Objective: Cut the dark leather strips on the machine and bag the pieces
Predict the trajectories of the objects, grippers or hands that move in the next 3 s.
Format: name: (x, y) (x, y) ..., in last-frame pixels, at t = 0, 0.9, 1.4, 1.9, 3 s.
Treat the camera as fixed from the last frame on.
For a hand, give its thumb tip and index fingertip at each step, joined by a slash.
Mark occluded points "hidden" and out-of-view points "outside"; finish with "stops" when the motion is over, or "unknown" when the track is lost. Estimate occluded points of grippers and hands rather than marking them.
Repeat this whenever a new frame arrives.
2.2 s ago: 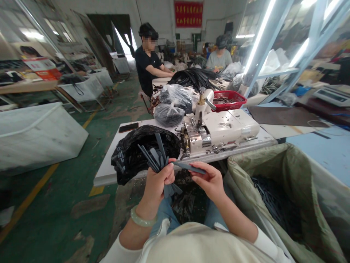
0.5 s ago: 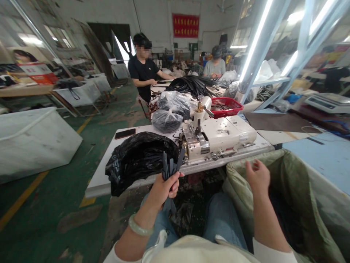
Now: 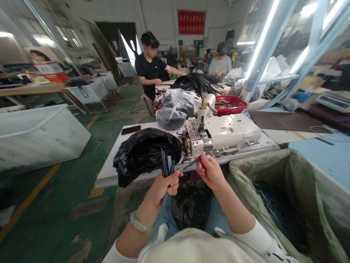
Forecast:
dark leather strip: (191, 163) (204, 140) (203, 139) (209, 138) hidden
left hand: (180, 171)/(182, 176) (172, 165)/(175, 171) (172, 166)/(173, 172) (172, 167)/(173, 172) (175, 170)/(176, 176)
right hand: (202, 154)/(196, 159) (203, 140)/(205, 145) (202, 142)/(204, 146) (214, 137)/(212, 144) (259, 176)/(253, 181)

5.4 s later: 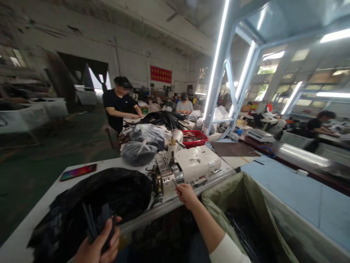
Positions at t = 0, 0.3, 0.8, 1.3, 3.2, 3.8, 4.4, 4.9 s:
bundle of dark leather strips: hidden (97, 239) (98, 241) (119, 236) (123, 236) (136, 230) (125, 234) (126, 225)
dark leather strip: hidden hidden hidden hidden hidden (154, 218) (156, 240) (151, 217)

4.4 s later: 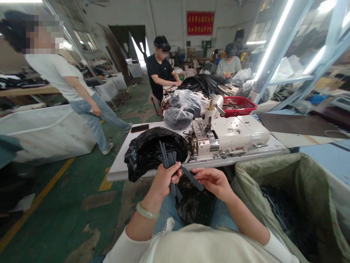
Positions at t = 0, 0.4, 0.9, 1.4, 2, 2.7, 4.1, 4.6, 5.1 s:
bundle of dark leather strips: (171, 168) (170, 163) (162, 166) (170, 169) (176, 174) (177, 161) (179, 170) (179, 175) (176, 168)
dark leather strip: (192, 178) (188, 164) (207, 136) hidden hidden hidden hidden hidden hidden
dark leather strip: hidden hidden hidden hidden (192, 163) (187, 172) hidden hidden hidden
dark leather strip: hidden hidden hidden hidden hidden hidden hidden (197, 163) (196, 170)
left hand: (183, 163)/(180, 171) (182, 162)/(183, 165) (171, 161)/(171, 157) (180, 166)/(182, 160) (186, 174)/(189, 175) (188, 165)/(183, 171) (187, 165)/(188, 167) (189, 172)/(189, 173) (189, 166)/(185, 172)
right hand: (202, 181)/(199, 174) (191, 163)/(192, 169) (208, 137)/(207, 142) (268, 160)/(279, 164) (200, 151)/(195, 156) (190, 170)/(189, 178) (281, 174)/(276, 180) (204, 153)/(201, 156) (218, 164)/(207, 172)

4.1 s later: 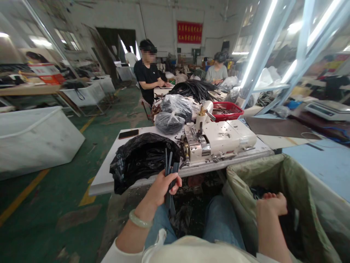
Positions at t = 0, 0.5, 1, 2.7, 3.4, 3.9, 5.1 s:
bundle of dark leather strips: (171, 179) (170, 185) (167, 178) (162, 178) (165, 187) (165, 174) (168, 173)
dark leather strip: hidden (189, 171) (188, 179) hidden hidden hidden hidden
dark leather strip: hidden hidden hidden hidden (190, 167) (189, 178) (192, 180)
left hand: (180, 174)/(180, 176) (181, 181)/(182, 182) (181, 175)/(177, 181) (172, 173)/(176, 169) (178, 183)/(182, 184) (180, 176)/(176, 183) (183, 176)/(178, 182)
right hand: (270, 177)/(265, 182) (197, 160)/(193, 163) (211, 171)/(199, 180) (261, 168)/(267, 169) (199, 156)/(197, 157) (215, 161)/(201, 173) (196, 163)/(184, 185)

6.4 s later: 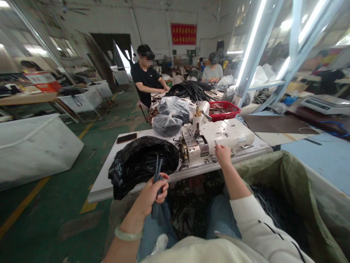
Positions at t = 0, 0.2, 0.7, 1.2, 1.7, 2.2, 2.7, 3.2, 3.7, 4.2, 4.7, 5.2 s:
bundle of dark leather strips: (157, 186) (162, 189) (173, 195) (165, 182) (165, 174) (150, 190) (160, 188) (179, 198) (174, 195) (169, 189) (158, 194) (163, 192)
dark leather strip: hidden hidden (188, 170) (185, 179) (182, 175) (198, 143) hidden hidden hidden hidden hidden hidden
dark leather strip: hidden hidden hidden hidden hidden hidden hidden (186, 176) (191, 174) (190, 167) (198, 144) hidden
left hand: (169, 181)/(168, 179) (173, 185)/(174, 181) (186, 188)/(188, 187) (177, 176)/(176, 184) (178, 173)/(175, 179) (157, 175)/(160, 181) (167, 172)/(170, 178) (191, 191)/(193, 192) (188, 184)/(185, 190) (183, 181)/(175, 186) (169, 182)/(165, 189) (177, 181)/(171, 185)
right hand: (215, 146)/(213, 151) (255, 170)/(264, 173) (193, 166)/(194, 170) (196, 176)/(195, 175) (188, 169)/(187, 177) (199, 144)/(200, 149) unknown

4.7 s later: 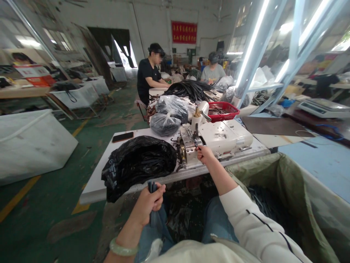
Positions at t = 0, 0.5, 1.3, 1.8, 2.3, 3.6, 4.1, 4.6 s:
bundle of dark leather strips: (153, 197) (159, 196) (160, 211) (163, 196) (165, 192) (154, 199) (173, 186) (169, 188)
dark leather strip: hidden hidden (185, 177) (180, 185) (184, 190) (203, 143) hidden hidden
left hand: (166, 185)/(161, 192) (174, 184)/(167, 188) (175, 187)/(177, 194) (173, 179)/(170, 184) (176, 177)/(168, 181) (164, 182)/(165, 187) (176, 169)/(181, 172) (170, 176)/(172, 175)
right hand: (197, 146)/(199, 148) (260, 176)/(276, 181) (194, 165)/(192, 165) (194, 184)/(191, 185) (200, 187)/(194, 177) (206, 143)/(207, 146) unknown

